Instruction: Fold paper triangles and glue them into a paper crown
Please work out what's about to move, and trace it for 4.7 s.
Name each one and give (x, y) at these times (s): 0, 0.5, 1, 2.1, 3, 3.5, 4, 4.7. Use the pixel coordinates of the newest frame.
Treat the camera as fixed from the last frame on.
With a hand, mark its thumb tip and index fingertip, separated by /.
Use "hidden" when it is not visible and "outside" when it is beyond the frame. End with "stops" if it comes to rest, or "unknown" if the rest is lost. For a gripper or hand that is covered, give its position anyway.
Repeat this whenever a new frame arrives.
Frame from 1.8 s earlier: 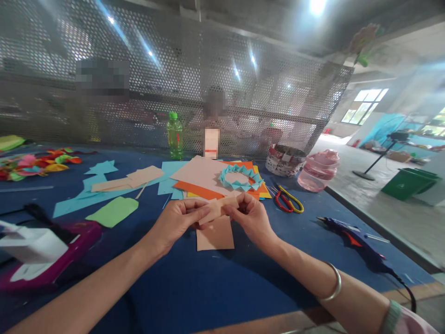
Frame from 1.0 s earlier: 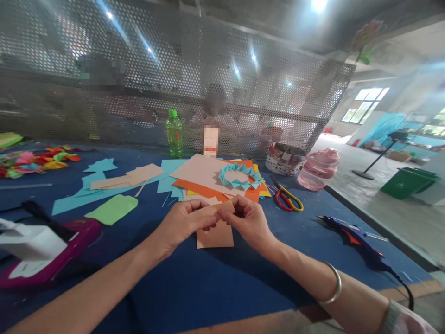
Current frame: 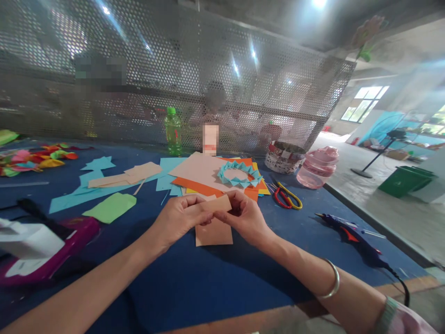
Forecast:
folded peach paper piece: (216, 205) (209, 202) (210, 209) (207, 200) (210, 207) (208, 211) (202, 201) (204, 201)
left hand: (218, 214)/(212, 214) (208, 208)/(203, 206) (215, 221)/(210, 216) (203, 211)/(199, 200) (206, 202)/(210, 204) (211, 213)/(212, 208) (206, 212)/(203, 200) (208, 212)/(204, 201)
right hand: (213, 216)/(220, 204) (226, 197)/(226, 196) unknown

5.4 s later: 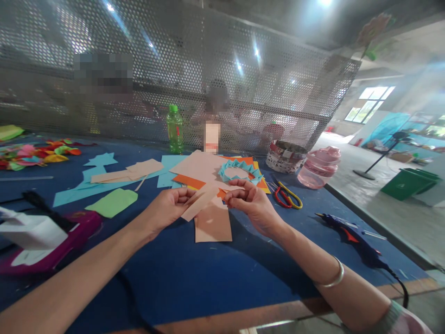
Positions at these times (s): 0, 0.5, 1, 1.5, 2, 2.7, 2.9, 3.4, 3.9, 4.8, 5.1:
folded peach paper piece: (204, 199) (205, 199) (205, 199) (203, 208) (208, 208) (208, 222) stops
left hand: (208, 208)/(204, 199) (209, 207)/(204, 199) (209, 205)/(203, 200) (207, 209)/(208, 198) (202, 217)/(209, 199) (186, 229)/(202, 245) (187, 231)/(200, 246) (187, 227)/(206, 239) (194, 230)/(207, 244) stops
right hand: (228, 200)/(231, 184) (228, 200)/(233, 183) (229, 199)/(231, 185) (220, 220)/(204, 206) (224, 223)/(220, 227) (213, 225)/(217, 227) (213, 224)/(218, 226) (215, 223)/(219, 225) (215, 223)/(217, 223) (215, 221)/(215, 215) (208, 224)/(214, 215)

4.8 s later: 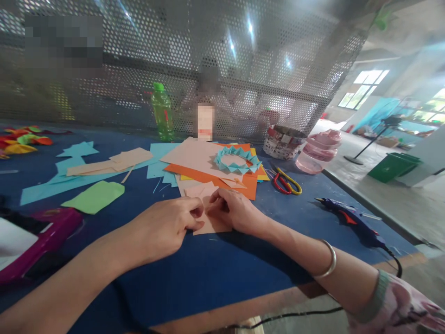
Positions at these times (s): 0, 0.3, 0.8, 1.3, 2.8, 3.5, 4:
folded peach paper piece: (207, 208) (205, 210) (206, 208) (204, 207) (206, 220) (203, 219) (203, 219)
left hand: (191, 220)/(199, 235) (188, 223)/(201, 237) (190, 221)/(202, 236) (184, 207)/(208, 209) (203, 217)/(201, 223) (202, 217)/(196, 213) (200, 218)/(190, 216)
right hand: (212, 211)/(212, 206) (204, 216)/(211, 205) (211, 215)/(211, 204) (230, 215)/(210, 212) (223, 228)/(208, 243) (223, 227)/(201, 239) (224, 226)/(202, 239)

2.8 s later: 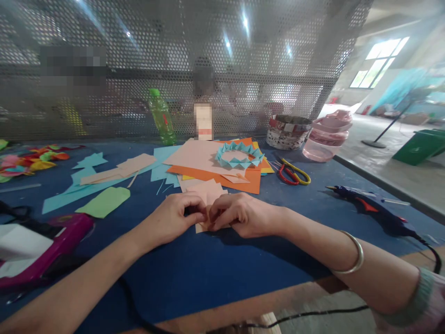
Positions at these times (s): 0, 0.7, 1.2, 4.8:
left hand: (204, 214)/(203, 220) (204, 215)/(199, 211) (203, 215)/(193, 214) (199, 234)/(201, 249)
right hand: (225, 224)/(210, 239) (225, 223)/(203, 236) (227, 222)/(204, 237) (222, 204)/(215, 200)

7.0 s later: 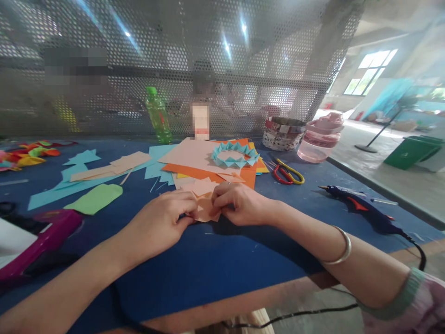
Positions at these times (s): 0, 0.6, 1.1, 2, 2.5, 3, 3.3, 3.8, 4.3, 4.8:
left hand: (193, 212)/(195, 223) (203, 208)/(199, 214) (202, 208)/(196, 215) (199, 209)/(198, 213) (191, 211)/(201, 222) (182, 231)/(196, 230) (183, 230)/(193, 233) (182, 228)/(196, 224) (184, 228)/(202, 225) (189, 226)/(207, 221)
right hand: (226, 209)/(214, 220) (235, 206)/(216, 225) (234, 207)/(216, 225) (232, 210)/(213, 226) (231, 210)/(213, 226) (232, 211)/(213, 227) (232, 211)/(212, 226) (232, 211)/(213, 227) (235, 203)/(214, 206) (222, 207)/(215, 210)

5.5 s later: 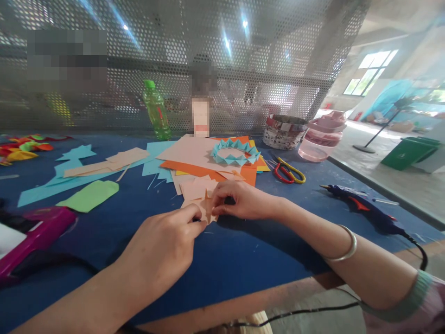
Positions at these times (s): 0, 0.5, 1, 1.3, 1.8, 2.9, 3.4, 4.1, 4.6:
left hand: (186, 228)/(210, 231) (188, 228)/(209, 232) (187, 227)/(216, 220) (185, 228)/(214, 225) (185, 227)/(214, 228) (189, 217)/(212, 219) (201, 209)/(203, 212) (198, 208)/(201, 212) (195, 204)/(204, 207)
right hand: (214, 213)/(215, 215) (208, 211)/(215, 211) (210, 210)/(215, 209) (209, 211)/(216, 210) (211, 212)/(211, 201) (218, 207)/(212, 211) (212, 217)/(212, 215) (211, 218)/(213, 215) (204, 224)/(212, 215)

